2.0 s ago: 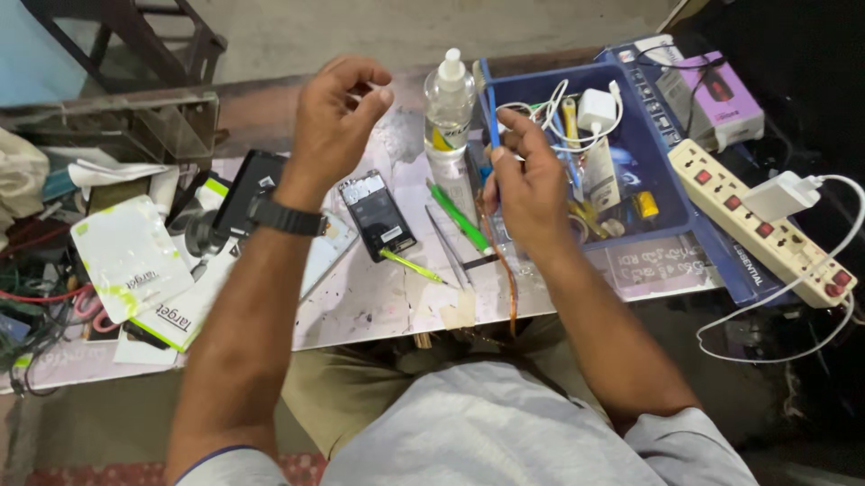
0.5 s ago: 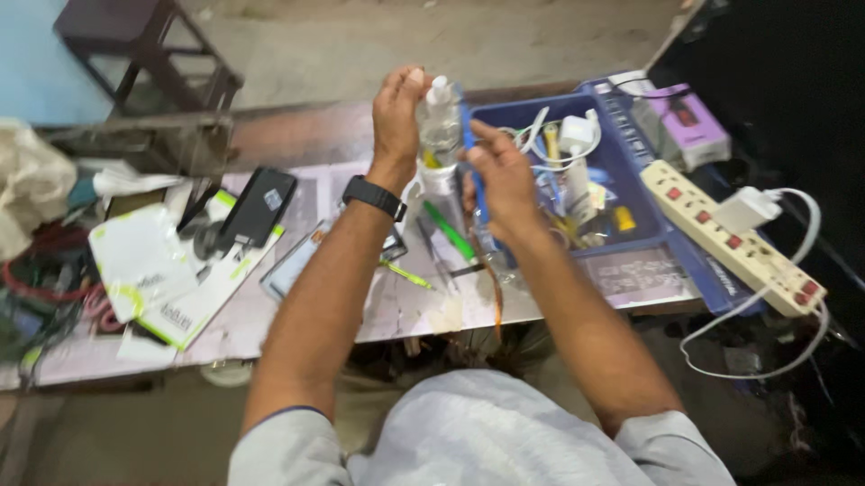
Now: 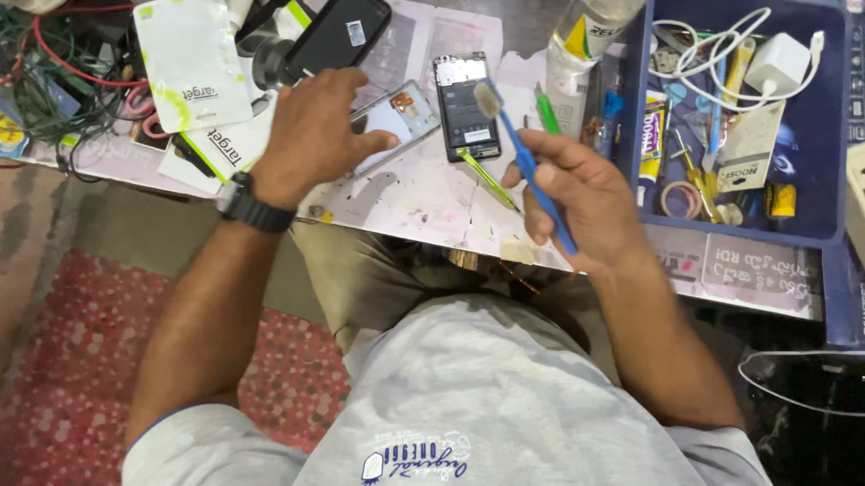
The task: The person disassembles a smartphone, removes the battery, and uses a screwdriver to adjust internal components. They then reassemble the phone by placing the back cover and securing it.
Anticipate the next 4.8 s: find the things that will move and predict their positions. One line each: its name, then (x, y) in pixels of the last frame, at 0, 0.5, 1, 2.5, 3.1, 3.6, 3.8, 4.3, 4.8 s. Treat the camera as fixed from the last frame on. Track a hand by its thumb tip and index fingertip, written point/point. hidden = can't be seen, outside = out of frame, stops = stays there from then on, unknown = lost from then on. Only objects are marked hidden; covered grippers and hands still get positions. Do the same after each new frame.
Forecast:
blue toothbrush: (524, 162) (491, 148) (454, 141) (487, 58) (501, 53) (499, 62) (500, 60) (491, 66) (495, 71)
silver phone back cover: (392, 126) (346, 153) (381, 127) outside outside outside outside outside outside
left hand: (389, 140)/(362, 79) (398, 126)/(392, 115) (414, 126)/(426, 116) outside outside/(519, 15) outside/(515, 15) outside/(517, 15) outside/(513, 10) outside/(514, 13)
right hand: (545, 168)/(522, 136) (501, 184)/(492, 143) (480, 179)/(459, 144) (514, 92)/(501, 50) (513, 90)/(504, 42) (518, 97)/(506, 50) (517, 92)/(506, 44) (514, 96)/(500, 48) (517, 100)/(501, 54)

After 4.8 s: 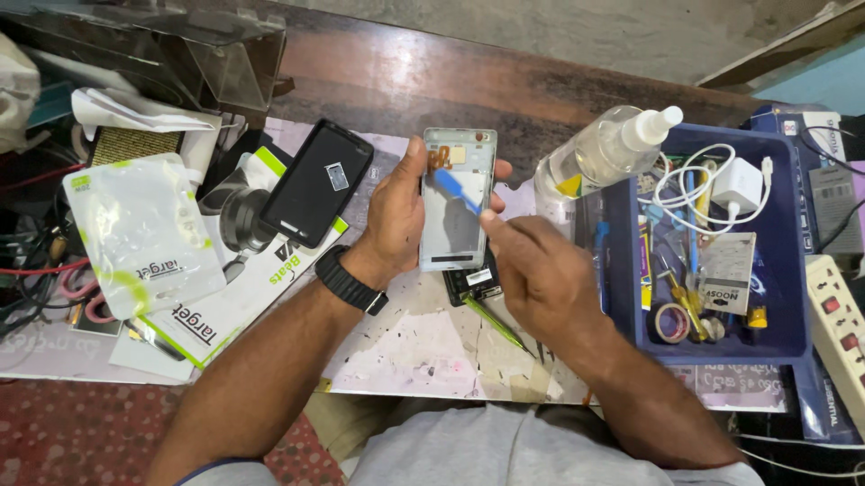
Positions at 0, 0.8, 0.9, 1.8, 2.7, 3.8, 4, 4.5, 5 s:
blue toothbrush: (472, 205) (523, 176) (509, 180) (490, 201) (461, 251) (397, 339) stops
silver phone back cover: (457, 198) (454, 203) (458, 204) (441, 184) (418, 172) (371, 177) (386, 182) (434, 218) (468, 239)
yellow-green screwdriver: (496, 323) (496, 323) (496, 323) (496, 323) (496, 323) (502, 329) (543, 316) (559, 360) (559, 360)
left hand: (410, 138)/(488, 153) (419, 145)/(488, 155) (425, 149)/(490, 157) (404, 130)/(467, 118) (362, 124)/(443, 125) (328, 108)/(401, 118) (360, 116)/(411, 132) (434, 162)/(436, 155) (450, 205)/(445, 194)
right hand: (501, 247)/(484, 214) (536, 226)/(529, 188) (530, 227)/(522, 189) (517, 244)/(503, 214) (501, 283)/(482, 249) (505, 336)/(506, 320) (532, 315)/(546, 308) (499, 268)/(505, 249) (451, 304)/(491, 226)

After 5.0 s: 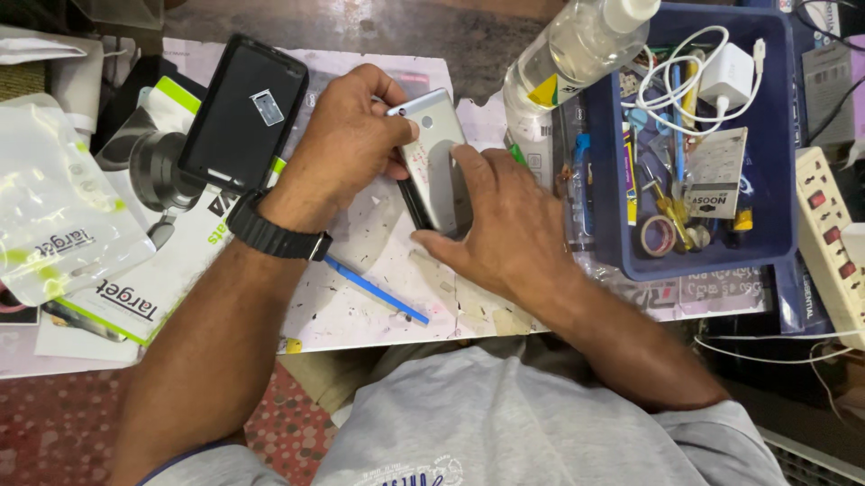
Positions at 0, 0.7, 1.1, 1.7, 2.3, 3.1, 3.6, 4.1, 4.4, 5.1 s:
silver phone back cover: (438, 162) (516, 153) (513, 164) (506, 173) (496, 176) (478, 175) (488, 168) (486, 157) (488, 171) (469, 170)
left hand: (415, 123)/(408, 110) (427, 72)/(432, 84) (449, 115)/(463, 99) (447, 125)/(459, 109) (440, 126)/(453, 111) (441, 165)/(451, 139) (436, 149)/(443, 120) (433, 130)/(439, 86) (431, 115)/(453, 98) (431, 116)/(445, 102)
right hand: (424, 237)/(463, 144) (579, 192)/(498, 161) (603, 162)/(495, 171) (595, 177)/(493, 176) (579, 199)/(482, 194) (501, 215)/(522, 204) (486, 230)/(544, 168) (493, 213)/(532, 162) (516, 189)/(520, 139) (484, 239)/(506, 142)

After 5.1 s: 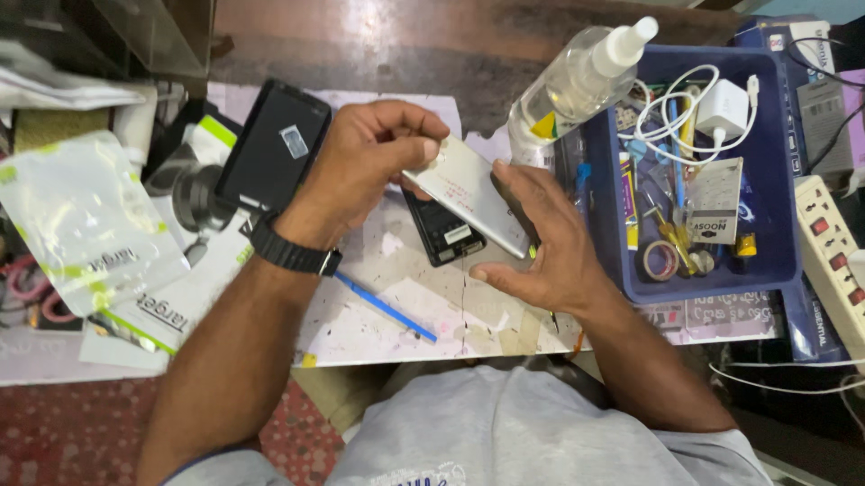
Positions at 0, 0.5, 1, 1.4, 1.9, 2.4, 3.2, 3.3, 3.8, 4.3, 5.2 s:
silver phone back cover: (469, 194) (471, 189) (432, 189) (428, 186) (441, 171) (444, 127) (429, 99) (428, 96) (434, 96) (426, 98) (421, 94)
opened black smartphone body: (442, 225) (442, 225) (442, 225) (442, 225) (420, 170) (426, 136) (419, 113) (419, 110) (420, 104) (419, 108) (416, 92)
left hand: (433, 145)/(446, 133) (417, 120)/(415, 97) (374, 58)/(362, 75) (389, 86)/(366, 63) (379, 141)/(406, 141) (353, 85)/(454, 72) (343, 116)/(431, 55) (345, 119)/(427, 50) (344, 121)/(417, 39) (354, 116)/(420, 43) (448, 121)/(420, 51)
right hand: (485, 259)/(503, 168) (475, 248)/(483, 166) (426, 247)/(456, 170) (429, 239)/(462, 164) (444, 231)/(478, 150) (454, 199)/(486, 112) (440, 174)/(489, 100) (443, 174)/(489, 100) (458, 168)/(499, 98) (449, 172)/(490, 103) (446, 172)/(453, 114)

